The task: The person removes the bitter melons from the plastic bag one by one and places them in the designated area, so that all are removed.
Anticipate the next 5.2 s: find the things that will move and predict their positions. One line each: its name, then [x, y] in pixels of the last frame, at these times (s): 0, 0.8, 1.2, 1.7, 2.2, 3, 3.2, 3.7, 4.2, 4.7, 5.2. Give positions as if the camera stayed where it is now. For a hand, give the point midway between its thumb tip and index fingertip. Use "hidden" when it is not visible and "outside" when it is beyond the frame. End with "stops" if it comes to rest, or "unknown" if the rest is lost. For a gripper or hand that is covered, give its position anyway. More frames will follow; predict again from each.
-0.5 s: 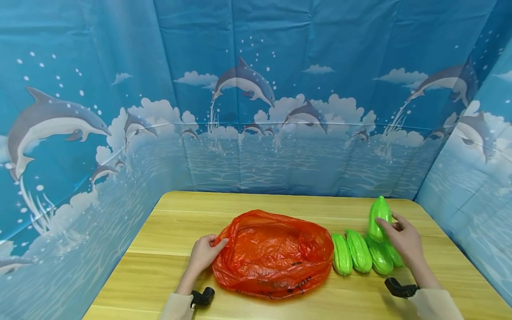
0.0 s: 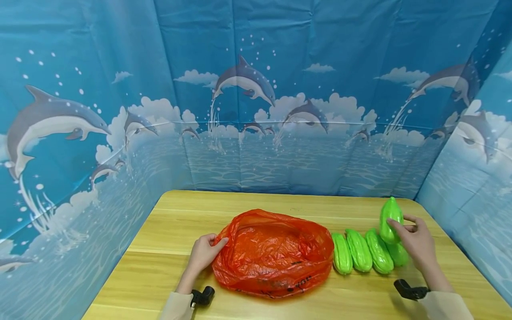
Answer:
green bitter melon: [391, 220] [408, 228] [411, 231] [413, 237] [412, 240] stops
right hand: [406, 219] [424, 225] [427, 226] [430, 231] [428, 234] [425, 237] [425, 237] [423, 237] [423, 238] [425, 239] [428, 240]

